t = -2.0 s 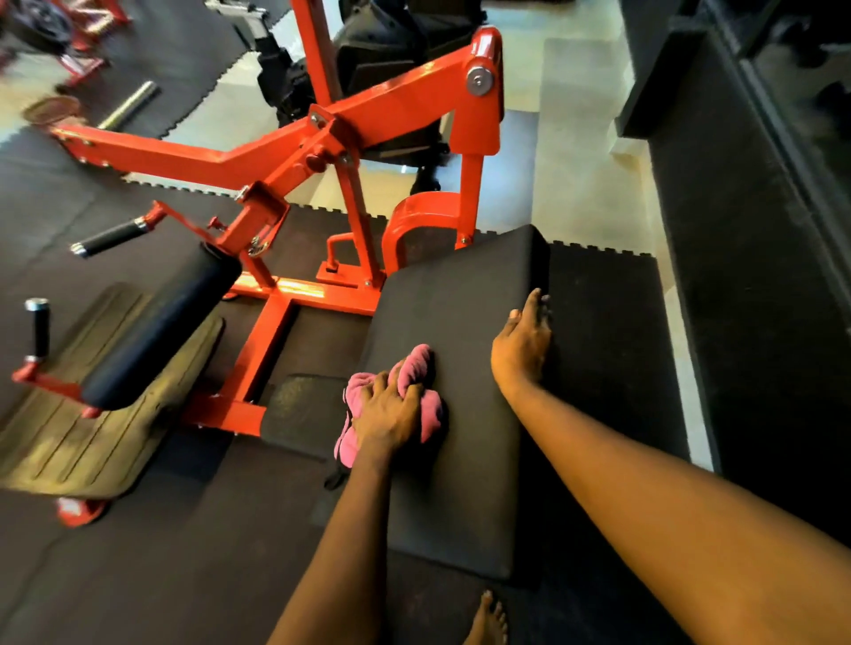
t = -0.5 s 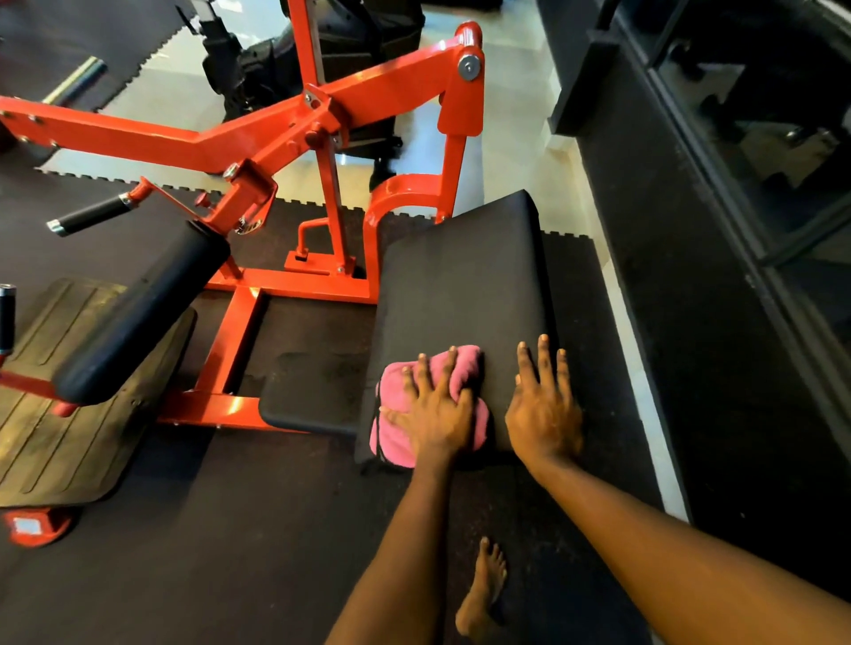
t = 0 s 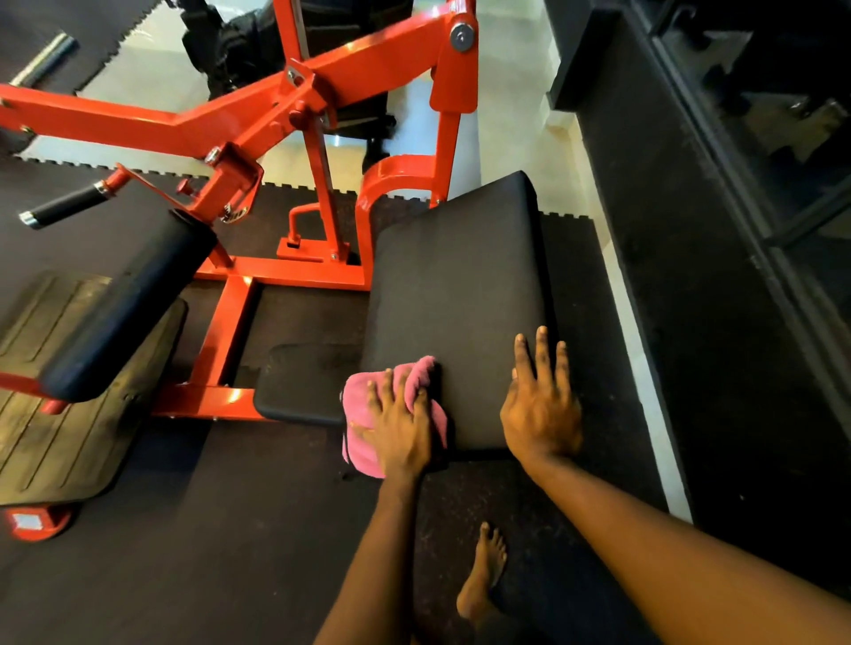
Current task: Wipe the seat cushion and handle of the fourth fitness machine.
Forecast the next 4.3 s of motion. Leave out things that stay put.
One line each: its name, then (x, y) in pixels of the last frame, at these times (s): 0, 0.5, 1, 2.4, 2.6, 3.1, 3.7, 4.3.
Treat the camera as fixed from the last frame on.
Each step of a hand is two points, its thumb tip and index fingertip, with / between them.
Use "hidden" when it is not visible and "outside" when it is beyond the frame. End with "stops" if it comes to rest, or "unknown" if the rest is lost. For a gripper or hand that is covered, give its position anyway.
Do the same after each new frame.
pink cleaning cloth: (390, 415) (416, 420) (437, 359) (384, 253) (417, 229) (431, 229) (450, 289) (473, 366)
left hand: (419, 398)/(422, 361) (449, 403)/(430, 367) (487, 335)/(479, 305) (405, 228)/(398, 219) (459, 200)/(459, 198) (467, 211)/(463, 199) (497, 281)/(490, 268) (523, 365)/(508, 339)
right hand: (517, 382)/(523, 344) (524, 374)/(528, 340) (532, 327)/(534, 294) (523, 223)/(527, 200) (523, 223)/(527, 200) (524, 223)/(529, 202) (533, 248)/(531, 225) (553, 346)/(550, 312)

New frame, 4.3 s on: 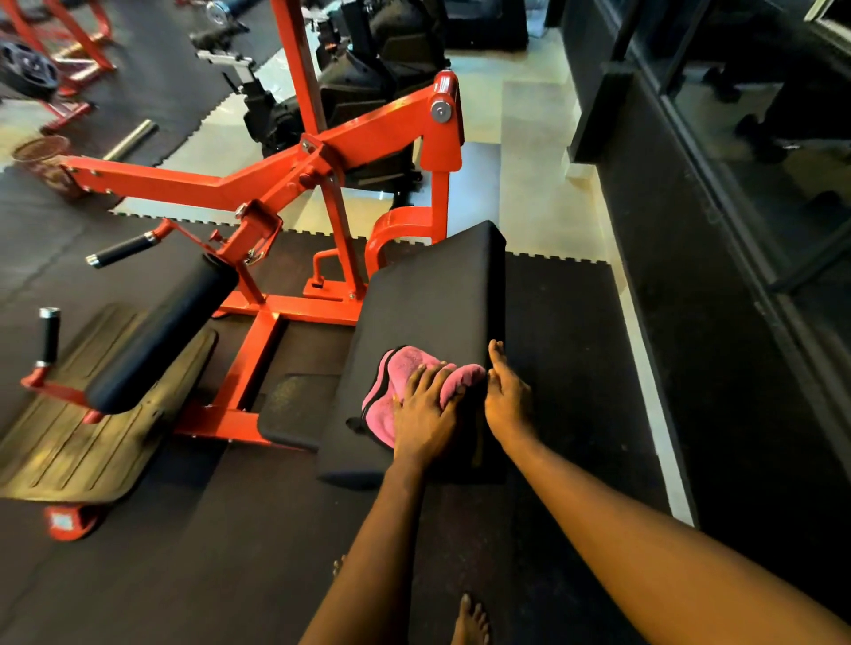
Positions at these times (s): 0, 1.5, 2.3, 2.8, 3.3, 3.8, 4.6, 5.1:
pink cleaning cloth: (415, 392) (347, 420) (361, 357) (366, 319) (405, 276) (384, 273) (440, 328) (465, 431)
left hand: (458, 393)/(453, 370) (361, 404)/(339, 392) (366, 349)/(355, 327) (376, 320)/(362, 289) (411, 266)/(409, 250) (397, 275)/(396, 249) (447, 350)/(465, 312) (488, 452)/(510, 406)
right hand: (495, 378)/(494, 346) (476, 404)/(496, 364) (462, 299)/(478, 277) (460, 300)/(479, 279) (462, 301)/(482, 279) (462, 301)/(481, 279) (507, 324)/(507, 314) (529, 442)/(515, 439)

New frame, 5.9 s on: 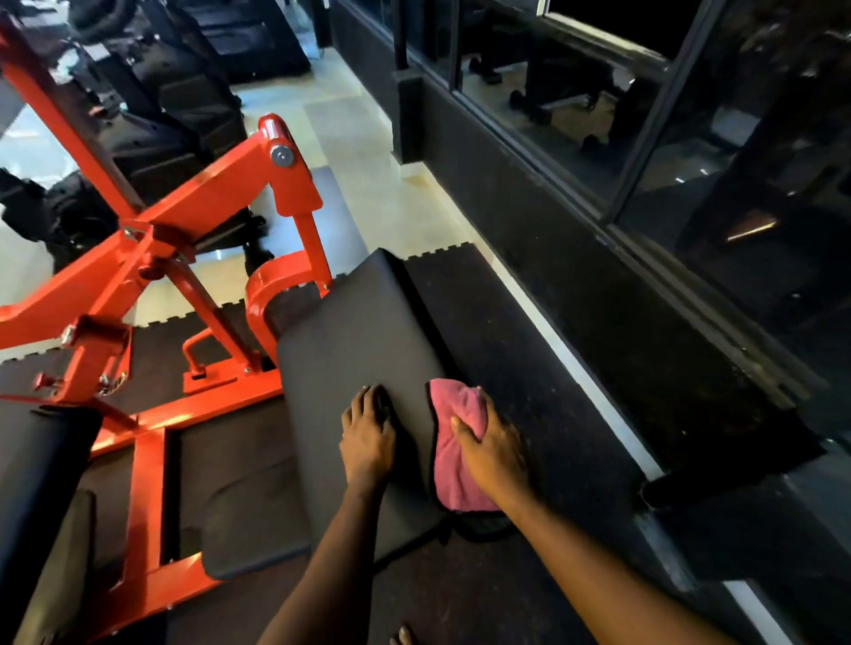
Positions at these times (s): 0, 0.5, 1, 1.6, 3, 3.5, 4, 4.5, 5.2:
pink cleaning cloth: (461, 448) (420, 342) (424, 356) (406, 318) (365, 282) (334, 302) (301, 330) (302, 328) (315, 317)
left hand: (389, 416)/(375, 392) (388, 413)/(371, 394) (389, 419)/(373, 396) (347, 357)/(344, 360) (352, 307)/(335, 340) (351, 303)/(337, 331) stops
right hand: (454, 418)/(481, 388) (419, 321)/(429, 312) (419, 331)/(427, 319) (396, 303)/(403, 278) (352, 280)/(338, 286) (319, 302)/(310, 312) (282, 329)/(284, 340) (279, 330)/(290, 343) (297, 317)/(299, 330)

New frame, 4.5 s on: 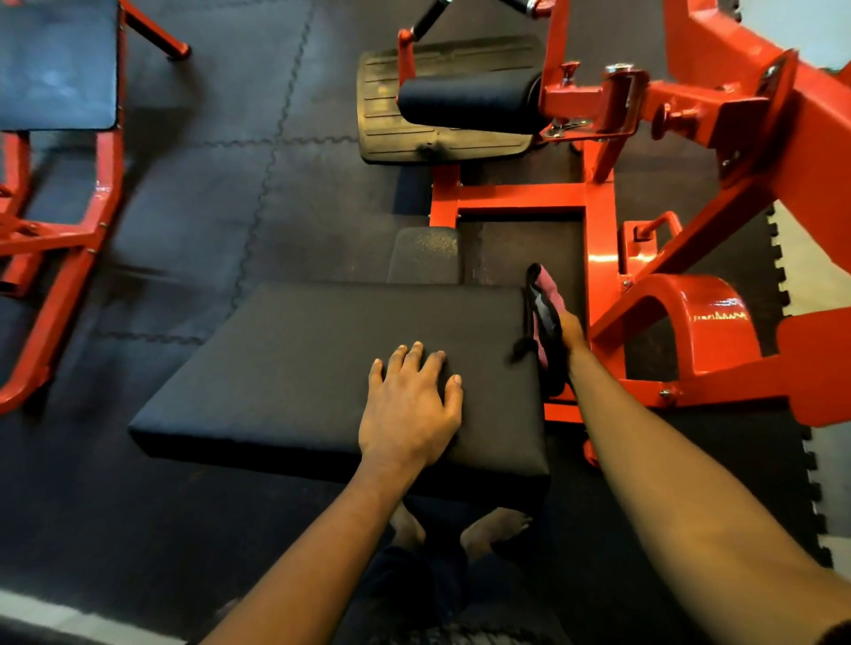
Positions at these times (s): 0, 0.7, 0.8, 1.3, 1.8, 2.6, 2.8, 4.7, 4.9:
pink cleaning cloth: (545, 326) (544, 343) (548, 354) (560, 421) (416, 542) outside (89, 458) hidden hidden
left hand: (454, 374)/(439, 348) (451, 374)/(438, 355) (453, 373)/(439, 358) (450, 371)/(439, 376) (292, 483)/(325, 477) outside (69, 449)/(77, 393) unknown
right hand: (540, 293)/(531, 307) (538, 316)/(535, 318) (532, 329)/(533, 339) (551, 394)/(552, 385) (400, 548)/(433, 497) (22, 442)/(30, 434) (107, 395)/(117, 396) (215, 361)/(250, 336) (213, 360)/(249, 335)

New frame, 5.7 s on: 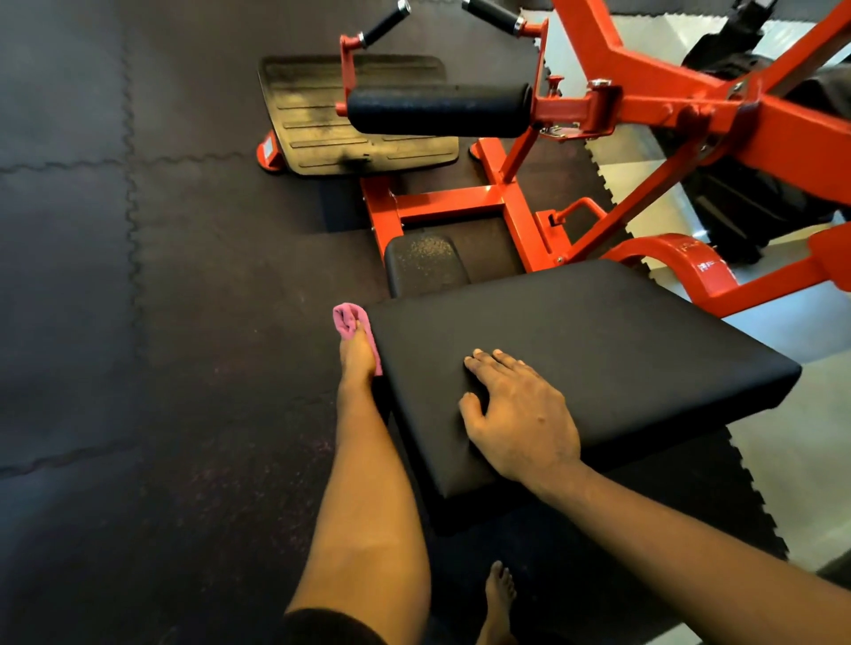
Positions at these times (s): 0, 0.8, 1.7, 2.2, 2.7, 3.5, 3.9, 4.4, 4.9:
pink cleaning cloth: (355, 332) (353, 288) (379, 319) (364, 314) (430, 279) (418, 299) (499, 281) (533, 266) (515, 277)
left hand: (357, 319)/(360, 323) (364, 264)/(379, 250) (417, 295)/(420, 304) (398, 305)/(407, 310) (442, 294)/(460, 281) (451, 290)/(437, 311) (521, 282)/(518, 281) (552, 271)/(556, 270) (546, 269)/(539, 278)
right hand: (468, 390)/(471, 354) (494, 317)/(500, 310) (450, 337)/(493, 338) (449, 338)/(494, 340) (449, 338)/(494, 342) (476, 326)/(521, 326) (512, 316)/(556, 314) (515, 316)/(557, 316) (637, 293)/(671, 295)

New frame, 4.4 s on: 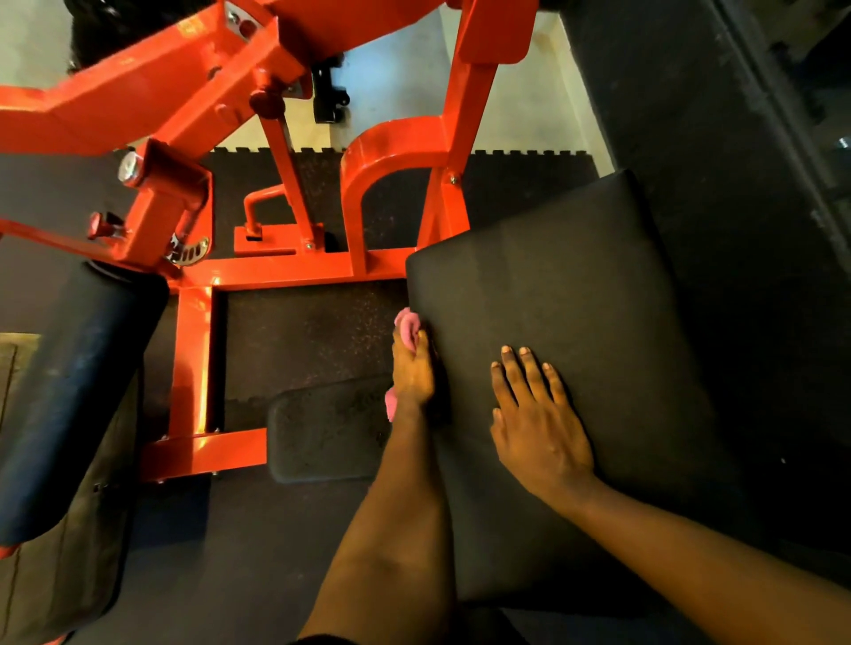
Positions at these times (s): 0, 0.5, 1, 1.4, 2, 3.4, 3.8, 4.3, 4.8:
pink cleaning cloth: (406, 348) (414, 373) (407, 352) (401, 261) (403, 255) (412, 487) outside outside outside
left hand: (424, 334)/(410, 319) (421, 341)/(410, 337) (412, 326)/(414, 340) (416, 248)/(417, 248) (415, 246)/(413, 246) (418, 496)/(416, 440) outside outside outside
right hand: (502, 415)/(507, 365) (483, 260)/(488, 224) (479, 255)/(488, 219) (479, 252)/(489, 218) (480, 254)/(487, 219) (470, 452)/(454, 453) outside outside outside/(342, 616)

